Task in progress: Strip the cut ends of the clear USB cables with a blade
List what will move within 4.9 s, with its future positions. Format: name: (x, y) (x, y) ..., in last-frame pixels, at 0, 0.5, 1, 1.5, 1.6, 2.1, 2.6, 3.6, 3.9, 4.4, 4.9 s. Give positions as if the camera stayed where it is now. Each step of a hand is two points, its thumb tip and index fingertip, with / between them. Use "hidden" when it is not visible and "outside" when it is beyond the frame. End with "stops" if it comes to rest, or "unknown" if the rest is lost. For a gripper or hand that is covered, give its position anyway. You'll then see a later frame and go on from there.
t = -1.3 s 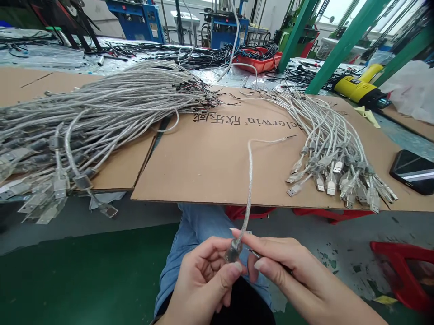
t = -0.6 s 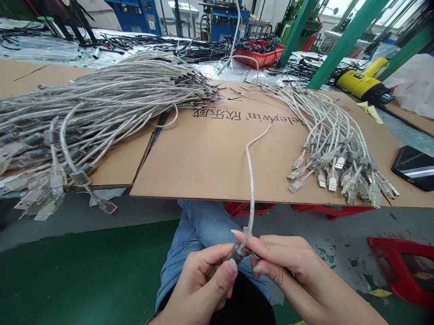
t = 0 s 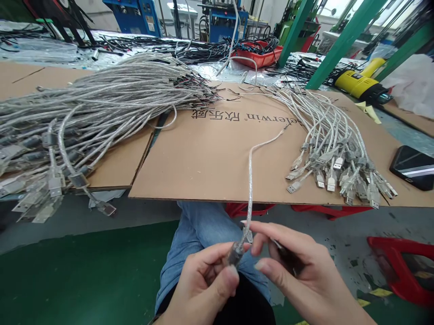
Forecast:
clear USB cable: (250, 190) (252, 190) (264, 202) (262, 197) (261, 196) (263, 196) (267, 199) (227, 268) (233, 293) (233, 307) (234, 307)
small dark blade: (285, 255) (246, 255) (246, 261) (274, 252) (271, 261) (275, 263) (288, 244) (277, 229) (273, 224) (270, 219) (266, 215)
left hand: (240, 264)/(248, 251) (216, 241)/(233, 292) (219, 246)/(234, 287) (217, 244)/(228, 286) (217, 247)/(227, 289) (220, 250)/(233, 284) (230, 260)/(239, 281) (233, 226)/(238, 220) (252, 261)/(239, 255) (246, 264)/(257, 266) (243, 252)/(258, 256)
right hand: (252, 260)/(239, 229) (243, 256)/(215, 238) (247, 261)/(219, 264) (237, 259)/(236, 250) (231, 256)/(230, 258) (233, 254)/(237, 257) (256, 232)/(249, 225) (241, 253)/(224, 254) (246, 226)/(242, 238) (239, 227)/(252, 239) (236, 214)/(251, 231)

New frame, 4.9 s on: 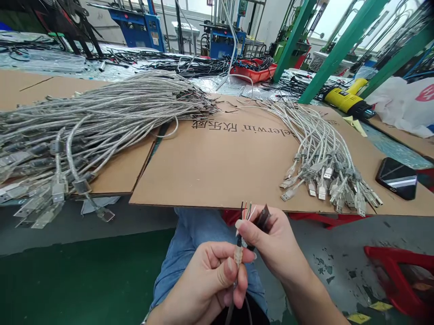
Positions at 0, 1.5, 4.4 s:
clear USB cable: (231, 309) (231, 256) hidden
small dark blade: (261, 221) (268, 275) hidden
left hand: (240, 256)/(253, 261) (172, 250)/(184, 228) (158, 105)/(163, 113)
right hand: (233, 220)/(248, 237) (253, 259)/(230, 258) unknown

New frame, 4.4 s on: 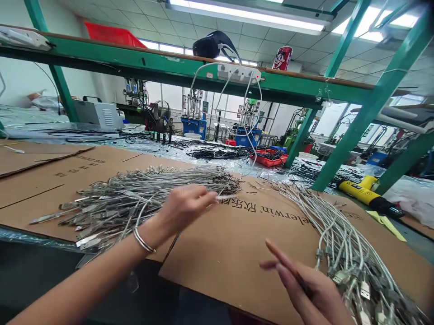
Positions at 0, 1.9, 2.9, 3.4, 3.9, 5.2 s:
clear USB cable: hidden (261, 266) (275, 281) (276, 281) (283, 289) (295, 299)
small dark blade: hidden (292, 316) hidden outside outside outside
left hand: (214, 200)/(213, 202) outside outside outside outside outside

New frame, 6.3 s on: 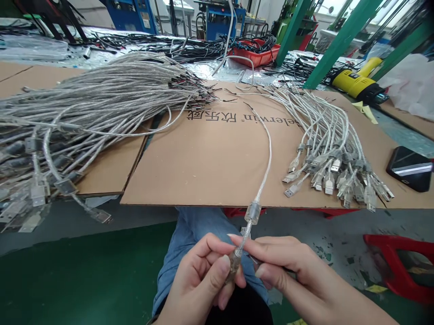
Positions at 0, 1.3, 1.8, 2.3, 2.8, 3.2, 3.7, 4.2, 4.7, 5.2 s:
clear USB cable: (263, 182) (270, 186) (268, 183) (274, 186) (280, 191) (284, 193) (274, 187) (260, 185) (267, 184) (270, 188)
small dark blade: (260, 264) (252, 261) (283, 254) (279, 246) (258, 270) (260, 274) (276, 269) (254, 269) (287, 261) (288, 260)
left hand: (231, 254)/(233, 261) (231, 252)/(228, 263) (229, 250)/(234, 261) (234, 253)/(239, 264) (235, 251)/(241, 267) (237, 253)/(241, 271) (233, 247)/(235, 265) (237, 266)/(236, 264) (228, 256)/(235, 264) (236, 268)/(238, 276)
right hand: (257, 263)/(231, 270) (254, 264)/(233, 281) (246, 255)/(248, 245) (258, 250)/(250, 256) (262, 274)/(229, 281) (263, 278)/(240, 298) (253, 264)/(242, 292) (254, 271)/(220, 272) (244, 259)/(247, 253) (240, 268)/(255, 282)

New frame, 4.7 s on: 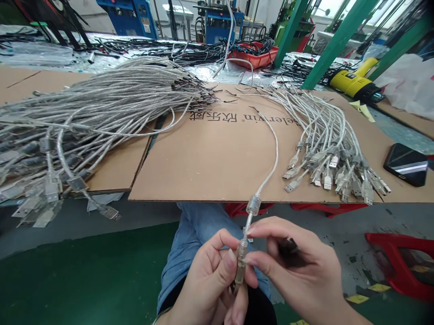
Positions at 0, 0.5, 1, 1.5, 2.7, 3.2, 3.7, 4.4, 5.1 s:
clear USB cable: (268, 178) (271, 181) (275, 181) (276, 183) (277, 187) (277, 183) (281, 186) (282, 185) (275, 181)
small dark blade: (288, 247) (289, 246) (266, 248) (260, 246) (263, 257) (274, 261) (265, 261) (263, 256) (270, 225)
left hand: (232, 246)/(239, 253) (240, 256)/(242, 263) (238, 242)/(240, 258) (239, 245)/(240, 256) (242, 252)/(243, 260) (241, 248)/(244, 256) (242, 252)/(246, 259) (240, 245)/(242, 258) (260, 261)/(256, 258)
right hand: (248, 248)/(250, 241) (244, 254)/(258, 266) (264, 249)/(239, 239) (264, 252)/(247, 267) (267, 259)/(256, 282) (273, 262)/(247, 266) (271, 264)/(252, 281) (273, 261)/(243, 267) (264, 227)/(258, 257)

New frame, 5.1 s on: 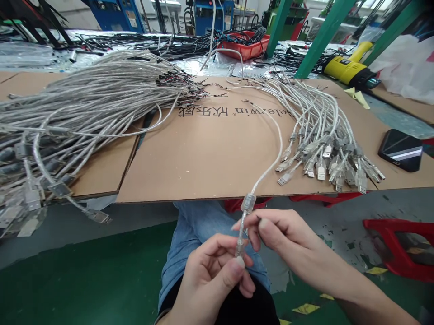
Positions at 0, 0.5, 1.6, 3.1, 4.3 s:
clear USB cable: (264, 175) (256, 175) (254, 175) (261, 175) (253, 186)
small dark blade: (259, 221) (251, 250) (247, 250) (272, 229) (250, 247)
left hand: (249, 258)/(246, 255) (247, 258)/(236, 255) (243, 259)/(232, 256) (239, 255)/(263, 264) (237, 248)/(231, 247)
right hand: (252, 224)/(248, 254) (256, 251)/(235, 236) (253, 250)/(235, 234) (241, 228)/(241, 245) (250, 252)/(234, 271)

